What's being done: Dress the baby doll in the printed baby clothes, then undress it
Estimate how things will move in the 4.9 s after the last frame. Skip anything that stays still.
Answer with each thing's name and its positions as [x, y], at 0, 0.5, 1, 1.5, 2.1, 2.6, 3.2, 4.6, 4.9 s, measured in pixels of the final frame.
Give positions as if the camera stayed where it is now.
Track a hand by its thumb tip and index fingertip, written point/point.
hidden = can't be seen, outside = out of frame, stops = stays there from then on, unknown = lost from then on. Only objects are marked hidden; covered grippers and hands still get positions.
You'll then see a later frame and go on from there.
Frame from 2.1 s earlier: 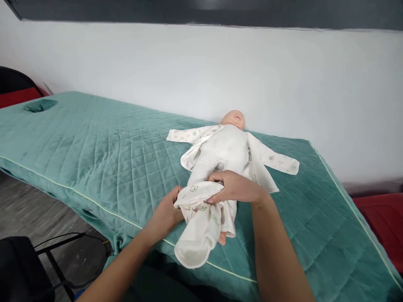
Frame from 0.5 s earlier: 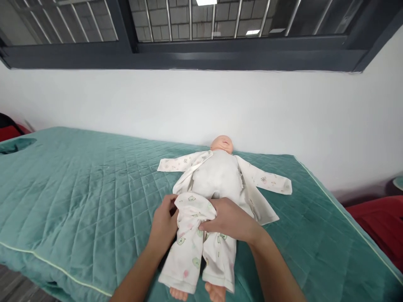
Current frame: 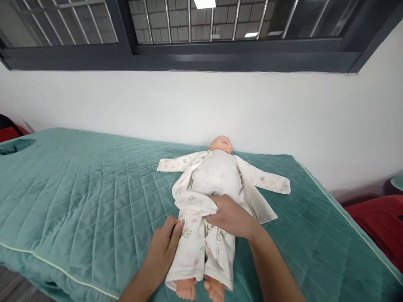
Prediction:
white printed baby pants: [202, 239] [202, 234] [208, 230] [208, 230] [208, 230] [207, 244] [204, 242] [205, 216] [207, 218]
white printed baby shirt: [246, 180] [246, 180] [245, 173] [244, 173] [243, 172] [238, 173] stops
left hand: [183, 219]/[181, 233] [181, 207]/[180, 217] [196, 165]/[195, 164] [180, 158]/[180, 166] [179, 169]/[180, 172] [188, 192]/[187, 194] [191, 202]/[195, 201] [188, 168]/[184, 172] [192, 176]/[188, 178]
right hand: [209, 215]/[203, 216] [208, 209]/[196, 204] [238, 173]/[236, 179] [248, 181]/[246, 175] [245, 195]/[240, 200] [237, 206]/[238, 214] [217, 201]/[213, 205] [233, 181]/[235, 185] [232, 182]/[234, 185]

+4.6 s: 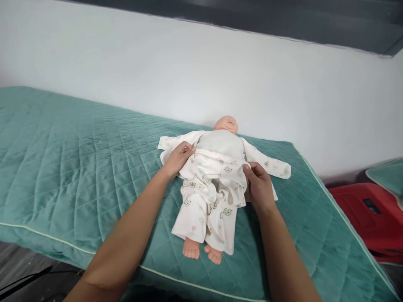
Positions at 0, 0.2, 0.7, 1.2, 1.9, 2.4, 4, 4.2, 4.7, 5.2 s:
white printed baby pants: [210, 195] [211, 197] [212, 197] [212, 198] [216, 198] [212, 197] [217, 202] [216, 200] stops
left hand: [196, 148]/[191, 152] [199, 156]/[195, 158] [197, 159]/[197, 158] unknown
right hand: [244, 165]/[243, 169] [242, 165]/[242, 168] [239, 174]/[241, 171] [234, 174]/[236, 169] [245, 173]/[241, 170] [239, 175]/[242, 179] [238, 169]/[233, 160] [236, 169]/[233, 161] [236, 169]/[232, 161] [238, 170]/[233, 165]

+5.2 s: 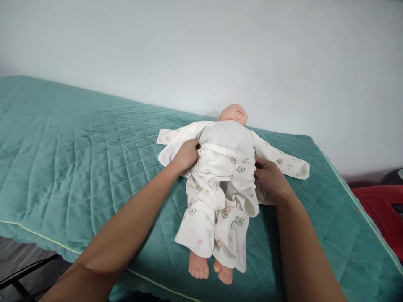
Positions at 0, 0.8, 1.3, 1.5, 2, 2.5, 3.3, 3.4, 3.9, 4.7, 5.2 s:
left hand: [203, 151]/[207, 151] [212, 144]/[212, 145] [216, 157]/[209, 156] [217, 155]/[208, 155] [215, 134]/[208, 138] [213, 134]/[208, 138] [205, 139]/[198, 141] [205, 138]/[199, 141] [204, 141]/[204, 143] [204, 138]/[204, 144] [203, 156]/[208, 149]
right hand: [247, 169]/[241, 162] [248, 157]/[251, 157] [240, 170]/[247, 168] [242, 168]/[250, 173] [242, 146]/[247, 155] [254, 145]/[255, 151] [252, 165]/[253, 161] [253, 163]/[253, 160] [250, 159]/[249, 159] [251, 154]/[248, 160] [249, 166]/[246, 160]

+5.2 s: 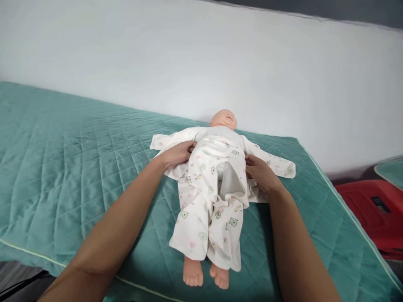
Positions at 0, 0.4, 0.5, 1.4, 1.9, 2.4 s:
left hand: [196, 159]/[201, 152] [198, 159]/[202, 155] [198, 158]/[201, 155] [197, 152]/[199, 154] [197, 151]/[201, 151] [205, 155]/[208, 152]
right hand: [240, 168]/[238, 162] [236, 164]/[235, 162] [236, 164]/[235, 162] [240, 164]/[236, 162] [239, 161]/[235, 161] [234, 160]/[231, 154]

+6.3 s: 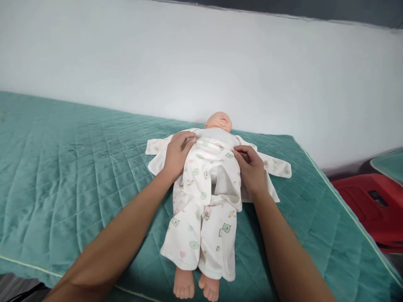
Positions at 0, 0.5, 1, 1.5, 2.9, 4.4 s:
white printed baby pants: [205, 204] [204, 207] [206, 202] [208, 201] [208, 192] [201, 218]
left hand: [195, 139]/[198, 137] [211, 149]/[206, 147] [211, 136]/[203, 139] [205, 131]/[200, 132] [192, 147]/[197, 144] [153, 287]/[158, 283]
right hand: [236, 151]/[235, 150] [228, 154]/[233, 159] [229, 143]/[233, 153] [226, 134]/[231, 144] [236, 153]/[231, 143] outside

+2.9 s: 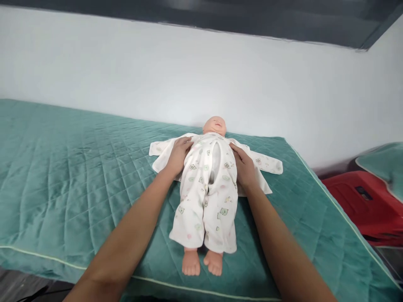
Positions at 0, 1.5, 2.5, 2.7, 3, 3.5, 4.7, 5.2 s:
white printed baby pants: [208, 190] [203, 205] [212, 194] [212, 191] [213, 199] [209, 208] [209, 208] [209, 202]
left hand: [192, 148]/[197, 146] [163, 266]/[168, 263] [209, 247]/[213, 252] [204, 249]/[209, 249] [201, 257]/[207, 259] [187, 276]/[199, 262] [177, 204]/[182, 187] [198, 194]/[205, 184]
right hand: [232, 152]/[227, 144] [204, 284]/[190, 284] [232, 268]/[225, 263] [227, 249]/[225, 244] [235, 263]/[231, 266] [241, 289]/[239, 301] [241, 210]/[236, 191] [229, 198]/[220, 183]

